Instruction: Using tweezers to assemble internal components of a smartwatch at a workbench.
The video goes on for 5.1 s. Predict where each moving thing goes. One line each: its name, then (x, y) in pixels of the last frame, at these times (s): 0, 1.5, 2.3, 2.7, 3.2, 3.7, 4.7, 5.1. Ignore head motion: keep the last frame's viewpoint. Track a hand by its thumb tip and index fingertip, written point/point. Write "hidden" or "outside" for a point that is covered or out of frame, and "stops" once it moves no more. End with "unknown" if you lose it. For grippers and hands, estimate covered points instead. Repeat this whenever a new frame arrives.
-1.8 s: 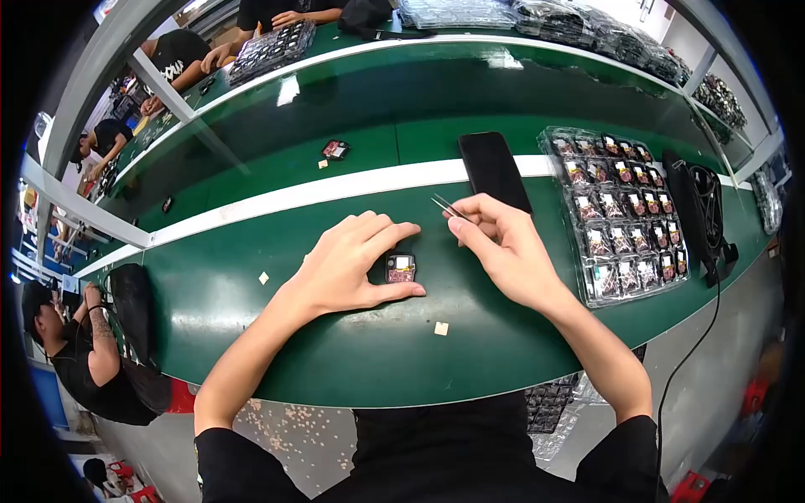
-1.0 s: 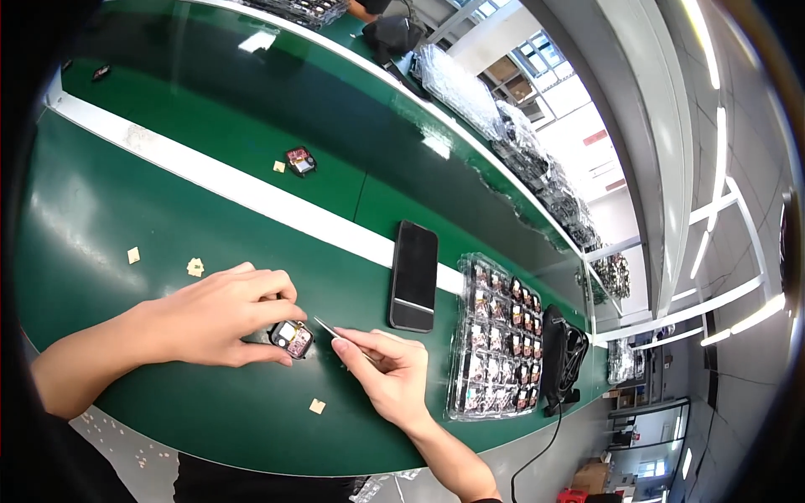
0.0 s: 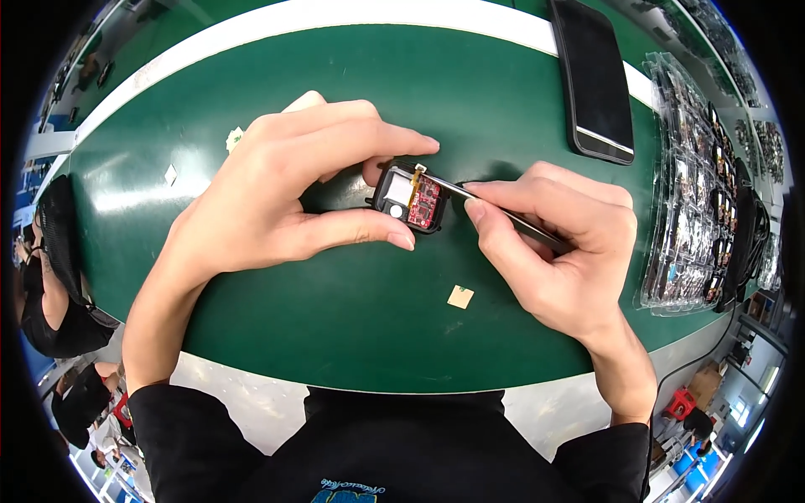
metal tweezers: (491, 210) (489, 215) (481, 188) (491, 179) (728, 249) (753, 237) (497, 212) (490, 210)
open smartwatch case: (411, 199) (406, 205) (412, 191) (469, 199) (722, 263) hidden hidden hidden
open smartwatch case: outside outside outside outside outside (440, 198) (412, 203) (409, 203)
left hand: (391, 252)/(419, 153) (385, 249)/(408, 172) (386, 241)/(424, 161) (407, 79)/(455, 37) outside (424, 228)/(449, 183) (388, 244)/(415, 162) (381, 250)/(407, 160)
right hand: (484, 206)/(475, 192) (480, 217)/(473, 195) (445, 227)/(457, 176) (469, 234)/(504, 186) (708, 244)/(722, 244) (748, 216)/(749, 199) (488, 213)/(478, 197) (478, 206)/(466, 186)

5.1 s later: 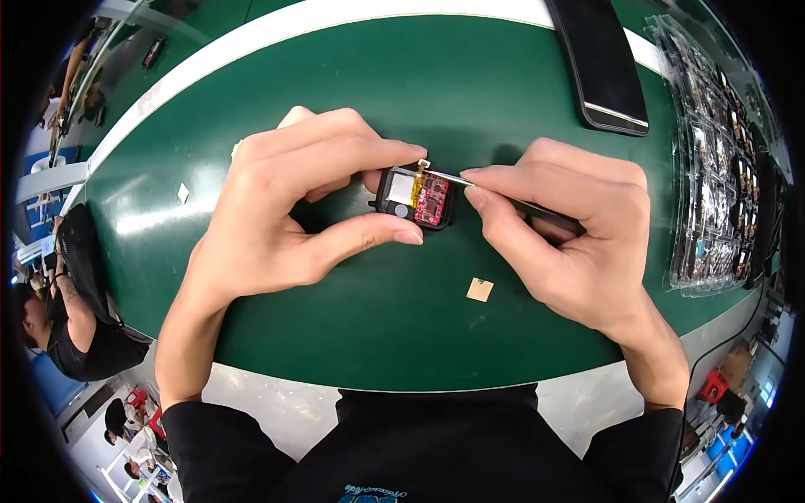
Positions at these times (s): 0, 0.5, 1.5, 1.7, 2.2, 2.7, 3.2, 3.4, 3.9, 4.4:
metal tweezers: (501, 197) (491, 191) (495, 201) (495, 202) (496, 207) (507, 194) (485, 203) (470, 203) (502, 166) (462, 207)
open smartwatch case: (415, 197) (410, 191) (403, 200) (405, 203) (403, 207) (407, 200) (412, 196) (409, 195) (411, 190) (433, 207)
left hand: (394, 248)/(409, 155) (388, 240)/(398, 152) (386, 255)/(398, 158) (388, 256)/(402, 163) (394, 255)/(401, 174) (389, 248)/(408, 156) (396, 244)/(417, 168) (394, 242)/(414, 170) (401, 237)/(421, 168) (375, 233)/(422, 157)
right hand: (488, 194)/(472, 175) (492, 191)/(476, 162) (483, 202)/(467, 184) (483, 205)/(466, 186) (484, 206)/(467, 186) (494, 198)/(481, 174) (481, 210)/(472, 189) (484, 229)/(471, 195) (495, 183)/(489, 149) (437, 242)/(456, 190)

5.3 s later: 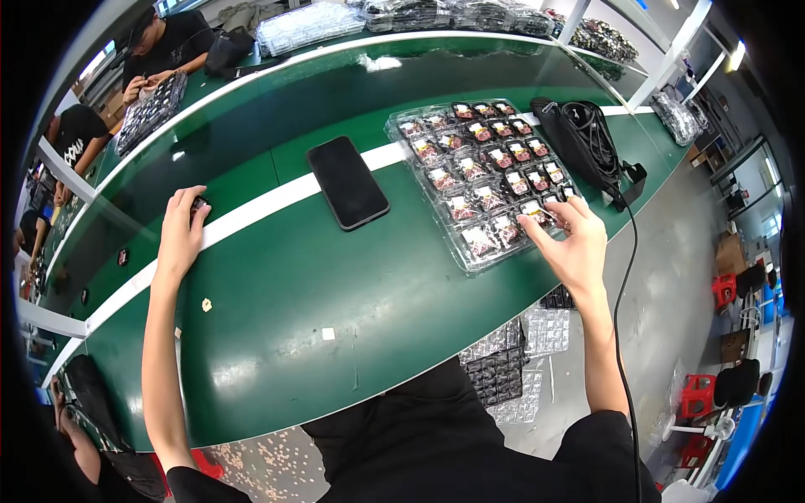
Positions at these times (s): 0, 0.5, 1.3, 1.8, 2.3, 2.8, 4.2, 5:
metal tweezers: (548, 211) (415, 238) (313, 275) (313, 289) (309, 290) (306, 289) (313, 296) (314, 297)
open smartwatch case: (197, 205) (261, 293) (254, 292) (261, 295) (259, 295) (259, 295) (255, 305) (256, 304)
left hand: (204, 209)/(204, 192) (294, 304)/(287, 280) (278, 326)/(267, 282) (282, 335)/(271, 287) (278, 331)/(267, 286) (279, 331)/(268, 289) (277, 338)/(273, 300) (277, 337)/(273, 301)
right hand: (528, 218)/(550, 207) (408, 245)/(406, 237) (308, 282)/(298, 273) (310, 291)/(299, 285) (311, 292)/(295, 280) (312, 291)/(293, 280) (313, 299)/(298, 294) (312, 301)/(298, 296)

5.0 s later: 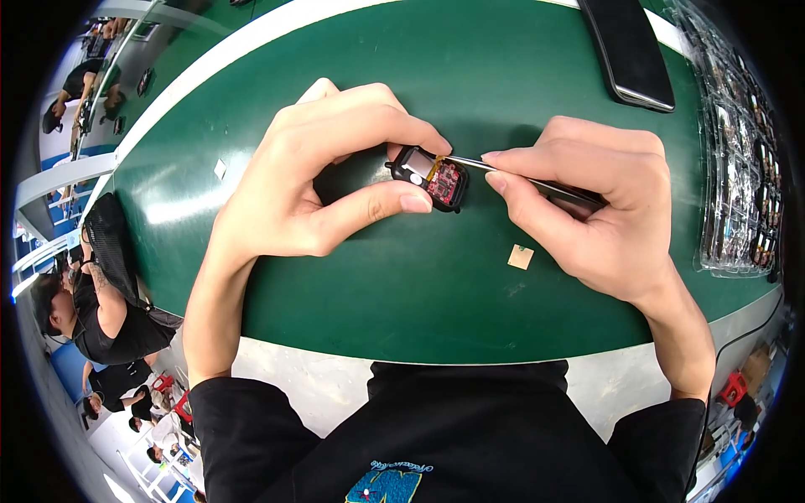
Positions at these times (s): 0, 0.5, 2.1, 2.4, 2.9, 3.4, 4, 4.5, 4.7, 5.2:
metal tweezers: (521, 179) (535, 179) hidden hidden (550, 110) (556, 164) (541, 173) (542, 172) (540, 170) (533, 165)
open smartwatch case: (430, 177) (432, 179) (730, 65) hidden hidden hidden hidden hidden hidden hidden
open smartwatch case: hidden hidden outside outside (461, 166) (463, 172) (460, 172) (460, 171) (458, 167) (463, 162)
left hand: (417, 222)/(428, 148) (416, 227)/(431, 147) outside (400, 27)/outside (438, 190)/(482, 89) (444, 209)/(467, 130) (439, 218)/(461, 136) (433, 213)/(455, 131) (431, 215)/(455, 131) (438, 196)/(451, 124)
right hand: (511, 181)/(494, 163) (528, 176)/(514, 155) (718, 55)/(729, 68) unknown

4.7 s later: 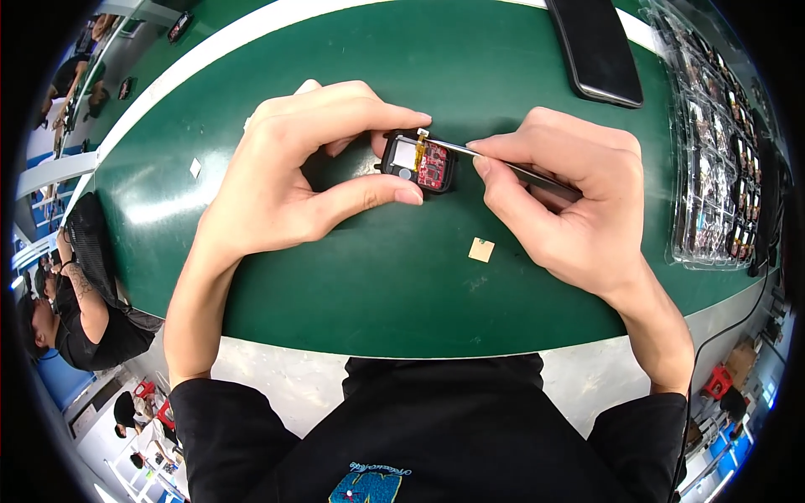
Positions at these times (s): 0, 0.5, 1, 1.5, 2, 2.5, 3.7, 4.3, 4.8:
metal tweezers: (501, 165) (493, 160) (501, 165) (500, 171) (500, 176) (499, 176) (485, 141) (547, 109) (716, 81)
open smartwatch case: (418, 162) (425, 156) (414, 165) (413, 171) (411, 175) (411, 173) (428, 163) (521, 119) (710, 91)
open smartwatch case: (179, 25) (179, 25) (179, 25) (179, 25) (179, 25) (179, 25) (179, 25) (179, 25) outside
left hand: (395, 211)/(418, 129) (401, 192)/(414, 123) (388, 207)/(412, 127) (395, 215)/(415, 137) (400, 223)/(413, 147) (401, 222)/(412, 144) (401, 217)/(440, 117) (359, 99)/(373, 55) outside
right hand: (492, 163)/(480, 148) (499, 168)/(481, 135) (499, 169)/(480, 147) (495, 173)/(477, 156) (492, 176)/(472, 157) (492, 176)/(472, 157) (463, 191)/(465, 128) (524, 158)/(547, 89) (700, 82)/(716, 88)

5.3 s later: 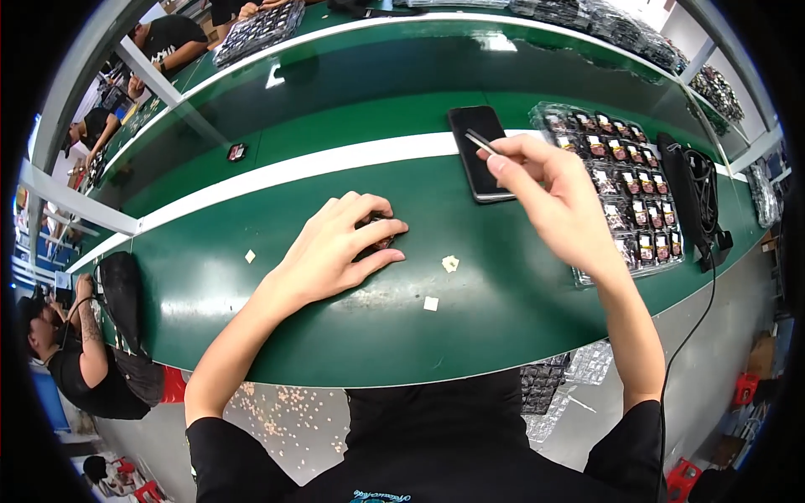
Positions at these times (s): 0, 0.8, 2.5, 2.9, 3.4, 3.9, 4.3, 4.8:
metal tweezers: (496, 153) (429, 259) (425, 259) (425, 259) (427, 261) (424, 263) stops
open smartwatch case: (377, 234) (377, 261) (375, 265) (376, 265) (376, 267) (375, 266) stops
left hand: (392, 260)/(399, 229) (377, 294)/(380, 244) (373, 295)/(378, 249) (370, 300)/(378, 249) (372, 298)/(376, 252) (373, 297)/(375, 253) (375, 294)/(378, 243) (376, 292)/(378, 245)
right hand: (493, 163)/(488, 161) (425, 260)/(419, 253) (419, 262)/(411, 251) (418, 261)/(412, 251) (419, 263)/(410, 253) (420, 262)/(410, 253) (419, 263)/(411, 251) (423, 263)/(416, 250)

